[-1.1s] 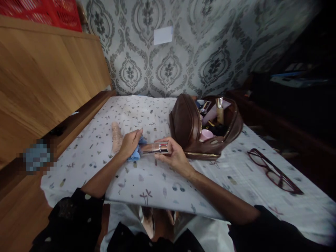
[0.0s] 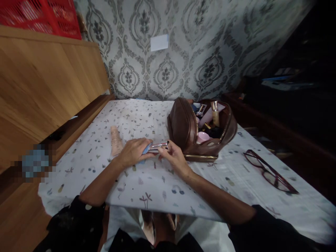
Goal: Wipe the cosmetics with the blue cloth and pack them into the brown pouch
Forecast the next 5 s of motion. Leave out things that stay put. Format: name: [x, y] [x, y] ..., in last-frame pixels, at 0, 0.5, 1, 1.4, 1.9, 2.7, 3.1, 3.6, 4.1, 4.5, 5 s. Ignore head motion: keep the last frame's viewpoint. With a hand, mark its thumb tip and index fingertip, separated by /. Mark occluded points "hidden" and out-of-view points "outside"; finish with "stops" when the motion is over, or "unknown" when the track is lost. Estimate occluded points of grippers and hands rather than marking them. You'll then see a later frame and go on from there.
shiny rose-gold cosmetic tube: [155, 147] [159, 144] [161, 163] [161, 161] [157, 160] [158, 160] stops
blue cloth: [146, 149] [143, 161] [143, 157] [140, 158] stops
left hand: [155, 155]/[151, 144] [152, 145]/[149, 150] [148, 139]/[150, 132] [147, 138]/[152, 138] [144, 137]/[144, 144] [147, 140]/[145, 142] [146, 139]/[144, 139] stops
right hand: [158, 148]/[165, 151] [156, 151]/[155, 148] [156, 150]/[154, 156] [156, 148]/[152, 155] [155, 152]/[153, 159] [152, 161]/[155, 157] [154, 155]/[154, 149] [154, 158]/[152, 152] [158, 158]/[151, 152] [153, 163]/[153, 153] [155, 161]/[152, 155]

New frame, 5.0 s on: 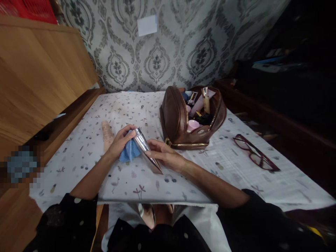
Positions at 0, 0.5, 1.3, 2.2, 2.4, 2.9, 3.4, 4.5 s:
shiny rose-gold cosmetic tube: [147, 150] [147, 147] [186, 120] [216, 69] [201, 95] [191, 109] [185, 109] [188, 108]
blue cloth: [129, 150] [135, 154] [154, 153] [155, 146] stops
left hand: [136, 131]/[137, 131] [146, 143]/[150, 136] [162, 132]/[156, 142] [162, 131]/[159, 140] [163, 130]/[159, 140] [163, 130]/[160, 140] stops
right hand: [145, 153]/[143, 147] [147, 152]/[147, 144] [198, 118]/[189, 108] [215, 82]/[215, 72] [213, 89]/[207, 86] [198, 99]/[193, 102] [195, 108]/[187, 113] [257, 139]/[247, 134]

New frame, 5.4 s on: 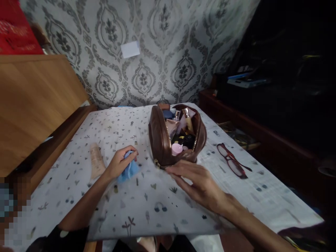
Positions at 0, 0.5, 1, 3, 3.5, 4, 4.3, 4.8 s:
blue cloth: [128, 169] [101, 161] [111, 164] [118, 159] [116, 157] [113, 161] stops
beige cosmetic tube: [97, 161] [96, 169] [112, 170] [132, 171] [133, 166] [137, 162] [134, 163] [134, 164]
left hand: [137, 152]/[137, 157] [100, 148]/[97, 144] [114, 151]/[110, 143] [116, 142]/[120, 149] [114, 140]/[118, 146] [118, 145]/[123, 143] [121, 144]/[124, 145] [121, 147]/[125, 144]
right hand: [175, 173]/[167, 171] [128, 177]/[122, 172] [122, 165]/[120, 157] [121, 170]/[122, 168] [129, 159]/[123, 156] [136, 157]/[132, 161] [131, 161]/[131, 161] [131, 163]/[131, 162]

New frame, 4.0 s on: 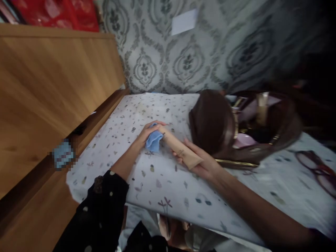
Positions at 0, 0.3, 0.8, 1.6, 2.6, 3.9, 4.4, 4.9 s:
blue cloth: [153, 141] [157, 140] [156, 141] [157, 142] [157, 141] [156, 141] [158, 146] [157, 145]
beige cosmetic tube: [180, 148] [177, 148] [178, 148] [178, 149] [177, 150] [178, 147] [175, 149] [175, 155]
left hand: [162, 125]/[165, 125] [165, 124]/[165, 128] [165, 128]/[166, 127] [165, 125]/[163, 130] [164, 125]/[166, 125] [164, 125]/[165, 124] [167, 126]/[165, 134] [166, 127]/[164, 135]
right hand: [179, 142]/[173, 145] [176, 144]/[174, 144] [180, 145]/[174, 145] [177, 153]/[174, 147] [180, 145]/[174, 141] [181, 150]/[174, 145] [173, 155]/[171, 151] [179, 153]/[171, 146]

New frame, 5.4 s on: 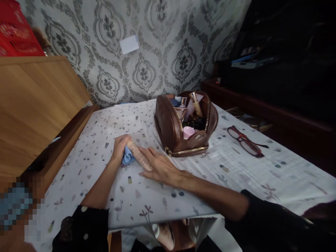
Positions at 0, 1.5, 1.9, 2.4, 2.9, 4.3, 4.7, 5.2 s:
blue cloth: [128, 155] [125, 154] [135, 162] [129, 158] [128, 158] [126, 157] [129, 158] [140, 163]
beige cosmetic tube: [139, 155] [139, 160] [142, 150] [141, 141] [141, 150] [136, 155] [136, 156] [127, 158]
left hand: [130, 136]/[131, 143] [126, 132]/[127, 133] [143, 142]/[145, 136] [144, 149]/[141, 142] [136, 138]/[135, 134] [128, 150]/[131, 151] [129, 149]/[131, 152] [140, 151]/[140, 156]
right hand: [140, 173]/[137, 148] [141, 163]/[137, 161] [143, 153]/[141, 157] [145, 150]/[146, 134] [146, 149]/[146, 141] [146, 158]/[146, 153] [147, 158]/[147, 155] [146, 164]/[146, 159]

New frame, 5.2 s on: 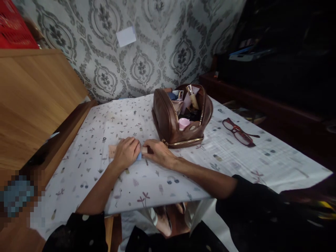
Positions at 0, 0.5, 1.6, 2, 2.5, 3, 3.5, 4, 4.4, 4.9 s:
blue cloth: [138, 155] [122, 151] [138, 151] [130, 152] [128, 150] [124, 147] [130, 149] [135, 151] [125, 149] [124, 149]
beige cosmetic tube: [126, 150] [131, 151] [126, 152] [136, 151] [134, 147] [132, 144] [136, 146] [140, 148] [133, 147] [133, 148]
left hand: [138, 143]/[138, 148] [123, 139]/[121, 147] [145, 152]/[139, 148] [136, 156]/[132, 150] [133, 149]/[129, 147] [127, 147]/[125, 143] [138, 152]/[132, 144] [142, 149]/[138, 145] [134, 152]/[127, 147] [133, 148]/[125, 148]
right hand: [144, 155]/[144, 150] [143, 155]/[143, 149] [144, 154]/[143, 150] [145, 154]/[143, 149] [139, 144]/[145, 150] [142, 142]/[144, 143] [141, 148]/[141, 142] [140, 152]/[139, 144] [141, 151]/[141, 144] [141, 143]/[144, 144]

